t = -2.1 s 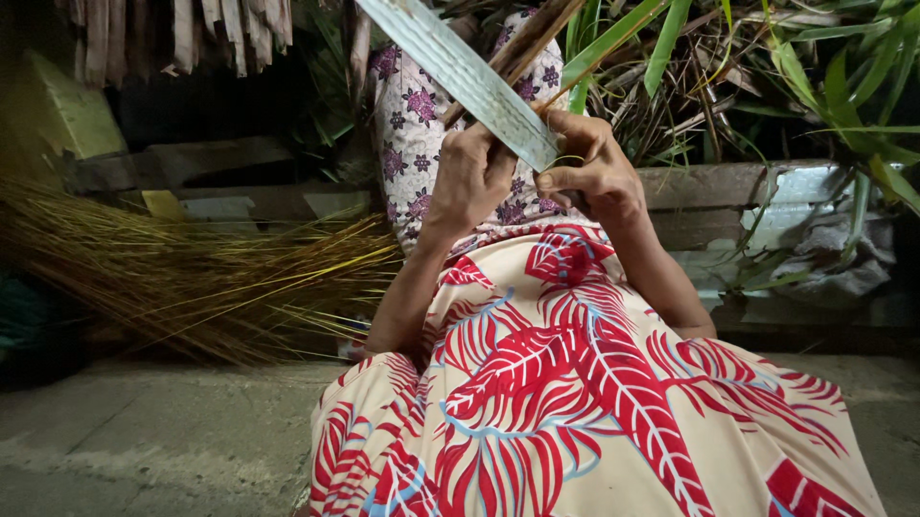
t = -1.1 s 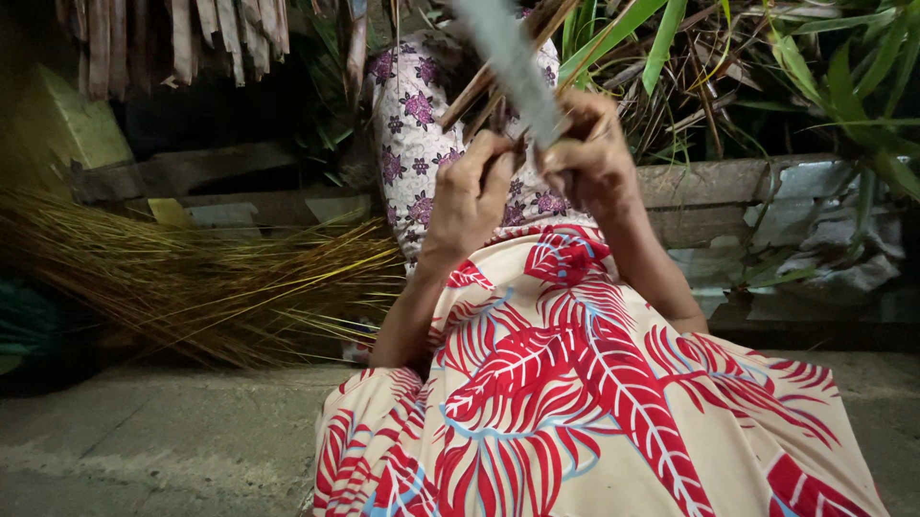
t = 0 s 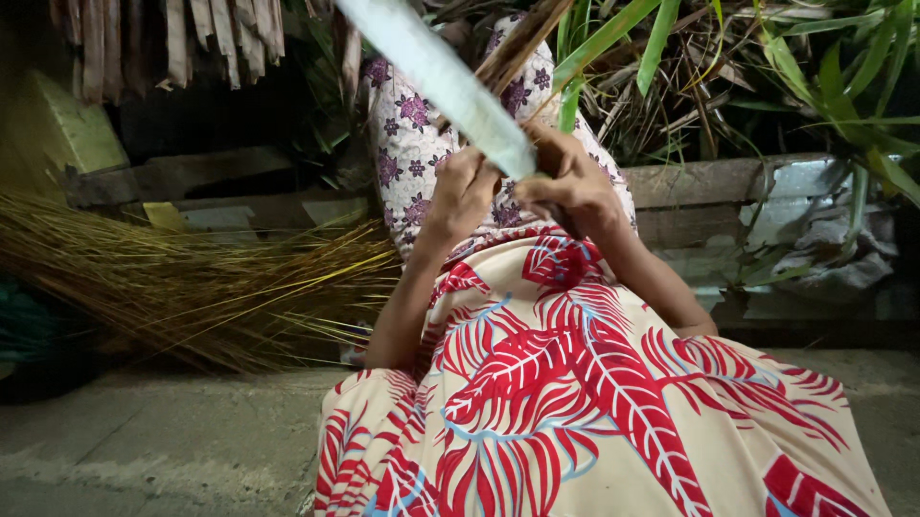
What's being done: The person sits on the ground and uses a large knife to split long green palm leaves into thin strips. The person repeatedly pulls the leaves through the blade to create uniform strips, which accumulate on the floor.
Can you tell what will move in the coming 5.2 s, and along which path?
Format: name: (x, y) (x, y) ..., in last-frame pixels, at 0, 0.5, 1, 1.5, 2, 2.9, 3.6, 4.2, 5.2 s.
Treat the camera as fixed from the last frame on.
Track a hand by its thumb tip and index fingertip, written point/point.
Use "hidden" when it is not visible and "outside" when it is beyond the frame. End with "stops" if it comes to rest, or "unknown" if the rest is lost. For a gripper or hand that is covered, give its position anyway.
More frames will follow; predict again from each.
large knife with dark handle: (474, 112) (549, 85) (577, 49) (546, 94) (562, 90) (604, 54) (612, 44) (649, 26) (531, 98)
thin brown palm leaf strip: (558, 92) (545, 93) (536, 91) (583, 60) (580, 74) (561, 91) (526, 115) (495, 136) (551, 74)
left hand: (497, 151)/(509, 176) (475, 182)/(476, 205) (472, 186)/(479, 179) (529, 126)/(533, 135) (524, 141)/(525, 143) (466, 203)/(470, 206) (410, 242)/(417, 240) (367, 259)/(375, 262) (480, 158)/(474, 154)
right hand: (517, 189)/(500, 133) (557, 141)/(535, 96) (574, 81)/(582, 60) (566, 149)/(567, 103) (570, 141)/(556, 82) (598, 78)/(594, 21) (606, 67)/(606, 11) (637, 39)/(657, 14) (540, 142)/(528, 101)

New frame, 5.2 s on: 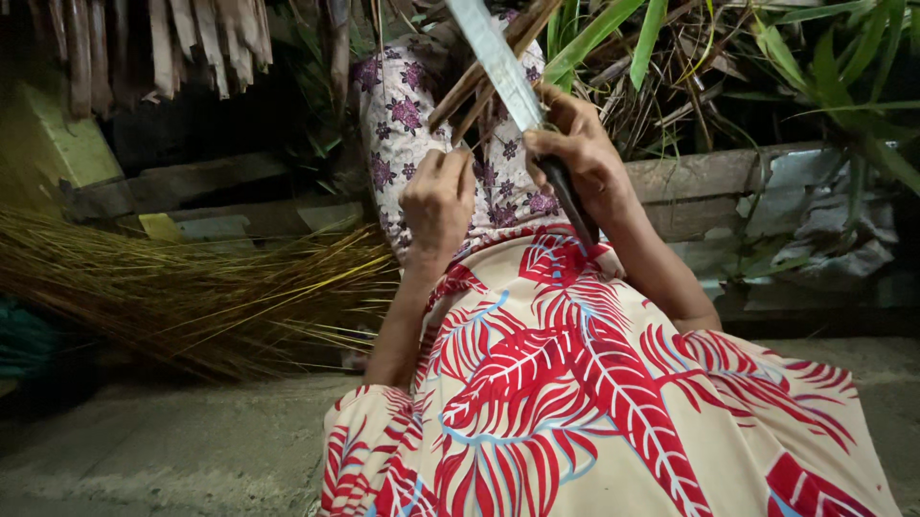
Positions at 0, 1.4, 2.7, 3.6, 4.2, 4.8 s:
large knife with dark handle: (517, 98) (529, 110) (579, 74) (527, 100) (536, 83) (591, 78)
thin brown palm leaf strip: (538, 72) (573, 78) (572, 78) (579, 65) (588, 67) (591, 57)
left hand: (471, 159)/(465, 155) (529, 140)/(541, 124) (507, 168)/(514, 174) (530, 132)/(533, 129) (524, 138)/(527, 132) (531, 148)/(538, 143)
right hand: (528, 142)/(516, 100) (546, 175)/(574, 105) (581, 140)/(550, 69) (536, 174)/(541, 109) (546, 147)/(558, 84) (570, 136)/(560, 75)

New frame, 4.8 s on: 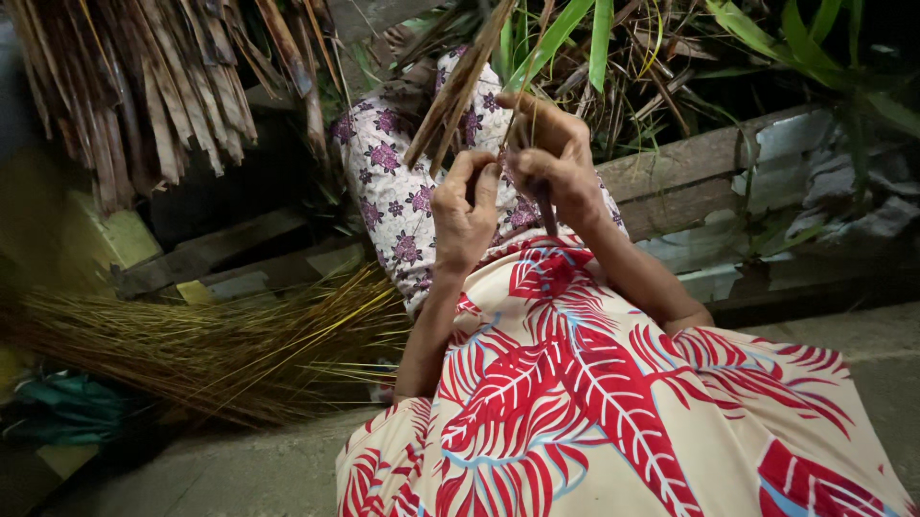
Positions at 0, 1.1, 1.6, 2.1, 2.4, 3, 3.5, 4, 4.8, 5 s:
large knife with dark handle: (529, 98) (527, 60) (500, 85) (518, 78) (529, 66) (561, 31) (548, 33) (455, 126) (499, 88) (506, 80)
thin brown palm leaf strip: (529, 78) (509, 90) (509, 83) (506, 100) (505, 108) (490, 135) (479, 139) (504, 84) (490, 122) (488, 136)
left hand: (495, 169)/(501, 164) (470, 199)/(476, 203) (476, 182)/(478, 180) (468, 199)/(472, 200) (459, 220)/(461, 220) (429, 271)/(433, 272) (421, 249)/(431, 254) (467, 162)/(488, 164) (448, 237)/(457, 248) (442, 254)/(451, 265)
right hand: (517, 155)/(504, 99) (525, 87)/(500, 50) (505, 128)/(502, 74) (513, 111)/(502, 91) (518, 92)/(507, 68) (545, 39)/(534, 24) (534, 50)/(526, 31) (470, 177)/(470, 144) (501, 120)/(500, 100) (504, 111)/(502, 93)

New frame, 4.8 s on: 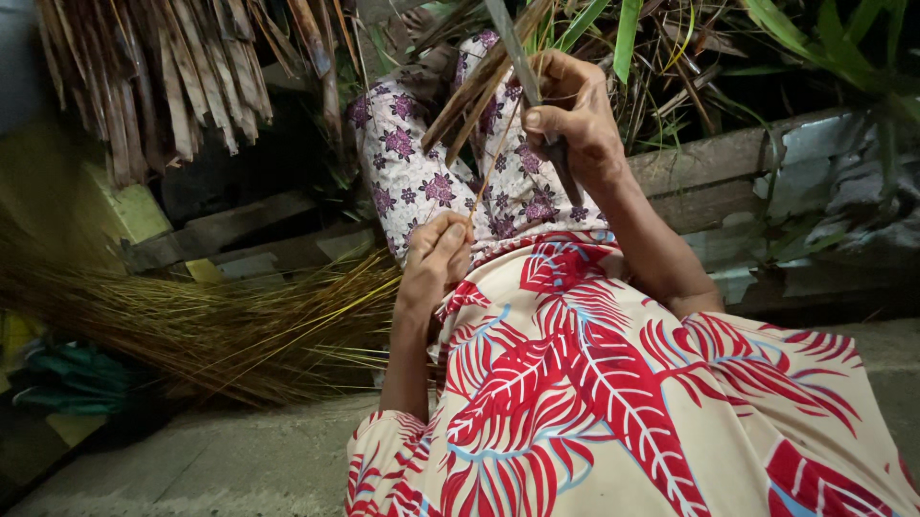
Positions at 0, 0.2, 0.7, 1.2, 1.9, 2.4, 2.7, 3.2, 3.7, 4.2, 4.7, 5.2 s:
large knife with dark handle: (526, 80) (534, 72) (571, 43) (591, 29) (597, 18) (627, 24) outside outside (502, 64) (512, 59) (511, 66) (516, 78)
thin brown palm leaf strip: (513, 115) (510, 130) (510, 149) (509, 158) (509, 156) (514, 161) (515, 159) (287, 93) (341, 114) (503, 95) outside outside
left hand: (462, 229)/(472, 241) (456, 246)/(464, 258) (443, 280)/(445, 294) (428, 301)/(430, 313) (417, 305)/(417, 318) (416, 309)/(414, 321) (408, 311)/(405, 322) (354, 236)/(363, 241) (354, 117)/(371, 100) (505, 144)/(507, 135) (521, 102)/(532, 107) (532, 96)/(525, 96)
right hand: (527, 114)/(525, 93) (530, 105)/(529, 85) (556, 71)/(547, 48) (577, 41)/(571, 24) (587, 21)/outside outside/(624, 16) outside outside (521, 130)/(510, 96) (528, 112)/(517, 91) (533, 128)/(534, 103) (534, 145)/(536, 103)

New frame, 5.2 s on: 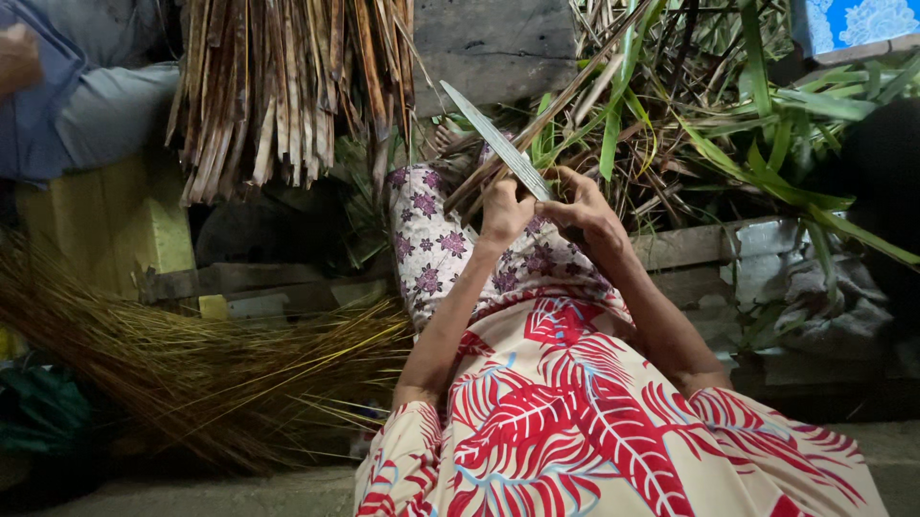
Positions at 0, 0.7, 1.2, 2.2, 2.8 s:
large knife with dark handle: (523, 168) (555, 142) (565, 117) (564, 149) (618, 145)
thin brown palm leaf strip: (582, 112) (598, 122) (596, 126) (587, 135) (580, 151)
left hand: (532, 197)/(527, 198) (534, 203)/(541, 211) (530, 208)/(540, 219) (530, 207)/(539, 217) (521, 215)/(533, 228)
right hand: (534, 215)/(537, 189) (559, 178)/(568, 177) (564, 169)/(571, 161) (570, 176)/(571, 178) (606, 153)/(603, 135)

